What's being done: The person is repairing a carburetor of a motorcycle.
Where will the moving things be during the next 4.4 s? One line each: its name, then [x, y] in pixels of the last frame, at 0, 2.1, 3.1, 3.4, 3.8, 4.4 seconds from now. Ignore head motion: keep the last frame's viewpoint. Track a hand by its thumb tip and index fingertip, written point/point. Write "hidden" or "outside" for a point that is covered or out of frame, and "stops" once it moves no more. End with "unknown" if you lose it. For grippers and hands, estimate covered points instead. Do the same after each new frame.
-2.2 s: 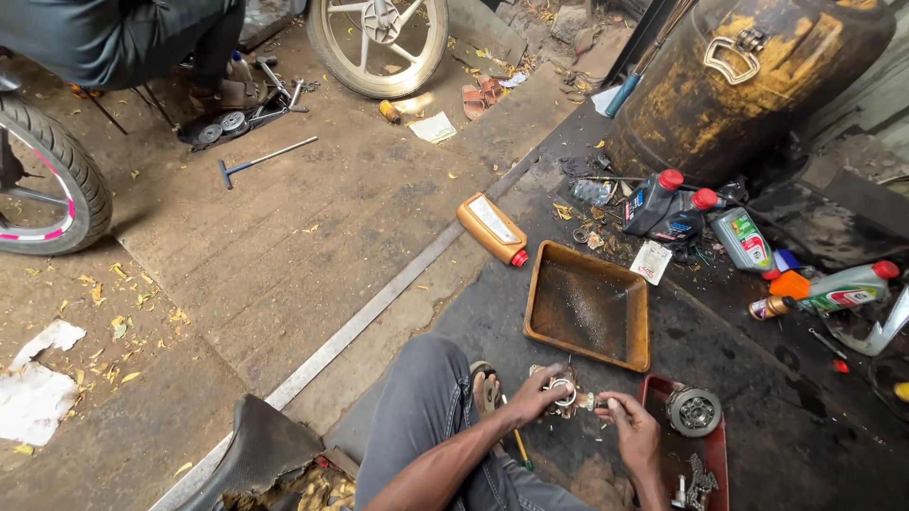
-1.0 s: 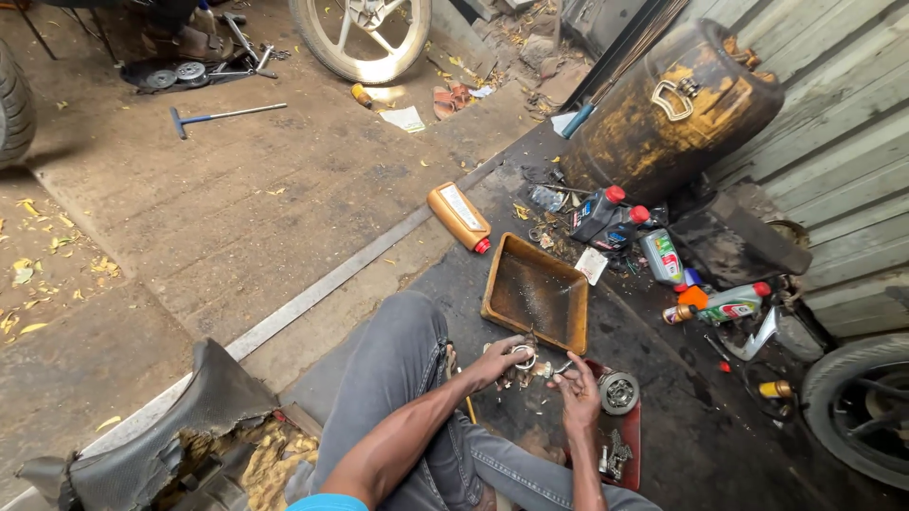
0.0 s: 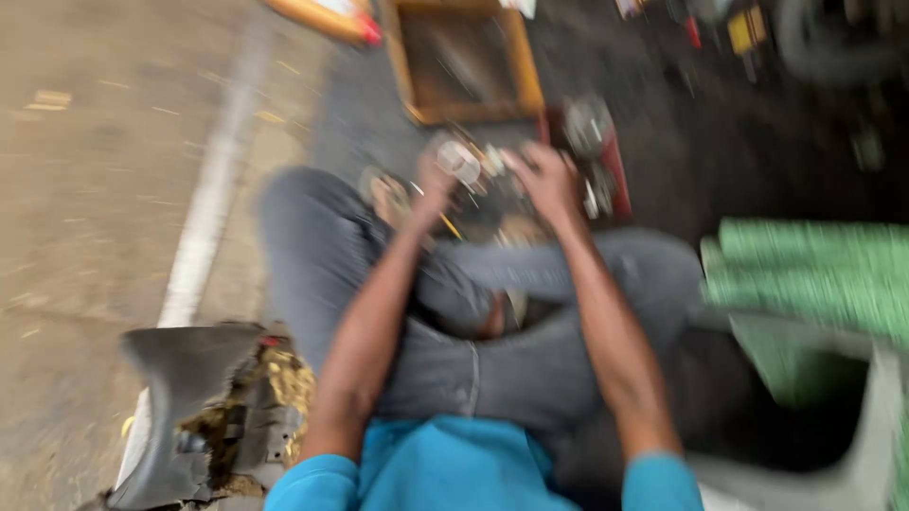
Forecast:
metal carburetor: [467, 162] [457, 223] [461, 223] stops
left hand: [462, 157]/[458, 147] [417, 210]/[445, 207] [430, 207]/[445, 228] [439, 200]/[447, 208] stops
right hand: [504, 154]/[522, 174] [505, 217]/[488, 193] [485, 236]/[486, 219] [498, 231]/[491, 202] [477, 229]/[480, 206] [475, 228]/[481, 214]

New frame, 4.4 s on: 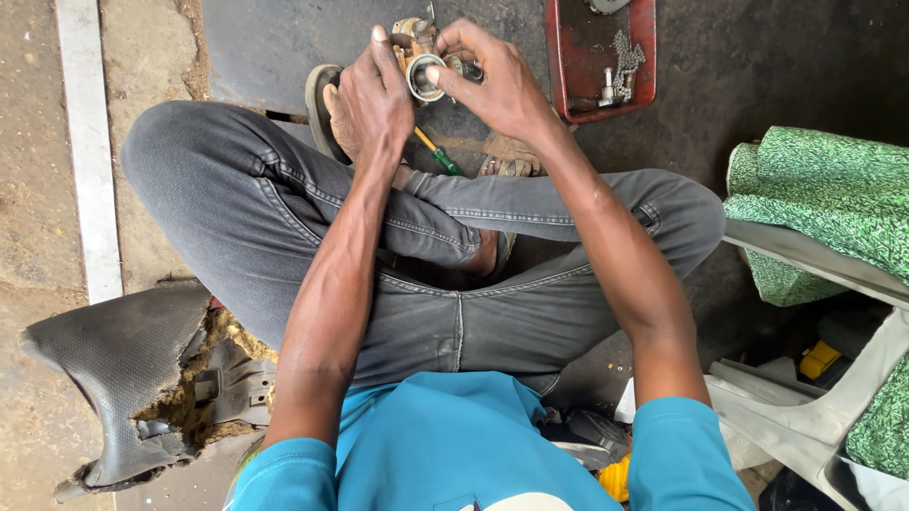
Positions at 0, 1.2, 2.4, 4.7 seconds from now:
metal carburetor: [425, 65] [429, 47] [389, 32] hidden
left hand: [378, 33]/[401, 45] [393, 10]/[410, 45] [331, 31]/[375, 28] unknown
right hand: [434, 73]/[443, 49] [449, 52]/[447, 38] [442, 157]/[449, 140] [461, 90]/[449, 73]

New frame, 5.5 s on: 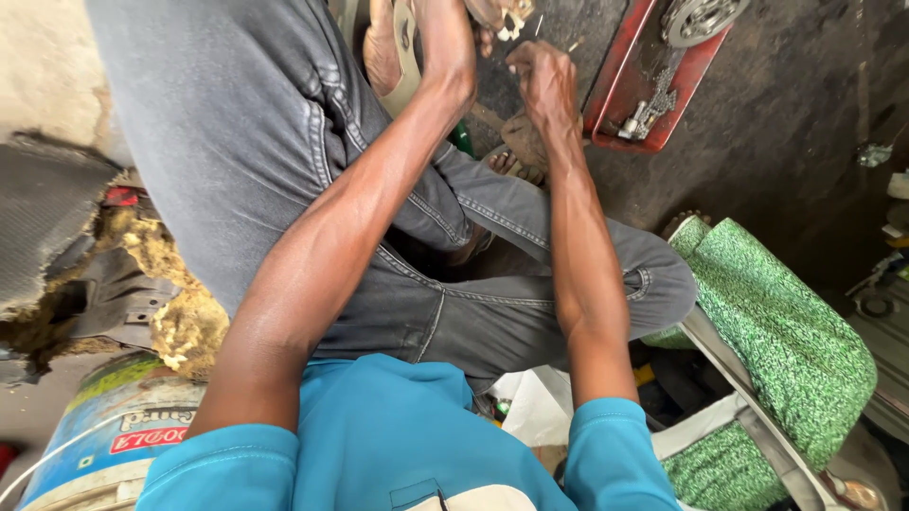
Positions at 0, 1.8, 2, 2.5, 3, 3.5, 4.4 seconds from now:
metal carburetor: [500, 13] outside outside outside outside outside outside
yellow screwdriver with green handle: [460, 135] [460, 135] [460, 135] [460, 135] [460, 135] [460, 135] [502, 172]
left hand: outside/[482, 1] outside outside outside outside outside outside

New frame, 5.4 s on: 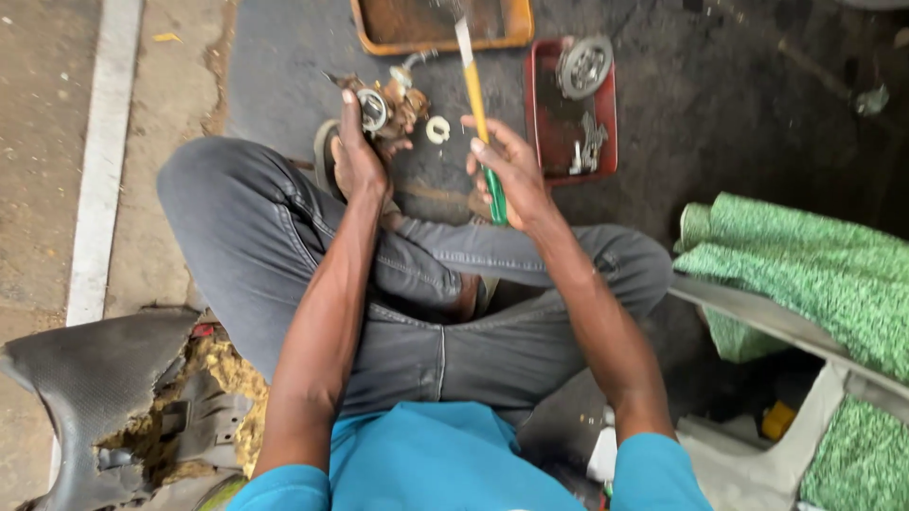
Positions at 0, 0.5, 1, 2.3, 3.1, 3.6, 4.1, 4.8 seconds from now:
metal carburetor: [388, 108] [401, 118] [422, 133] [413, 123] [414, 126] [401, 115] stops
yellow screwdriver with green handle: [479, 116] [533, 110] [483, 114] [503, 130] [502, 121] [484, 136] [477, 172] [480, 170]
left hand: [344, 98]/[385, 96] [358, 99]/[400, 100] [387, 102]/[426, 103] [376, 93]/[423, 103] [373, 100]/[430, 114] [363, 101]/[405, 106] stops
right hand: [479, 143]/[469, 117] [469, 120]/[462, 106] [447, 130]/[439, 102] [475, 100]/[473, 94] [483, 96]/[475, 89] [503, 164]/[504, 127] [506, 216]/[505, 190] [510, 212]/[509, 185]

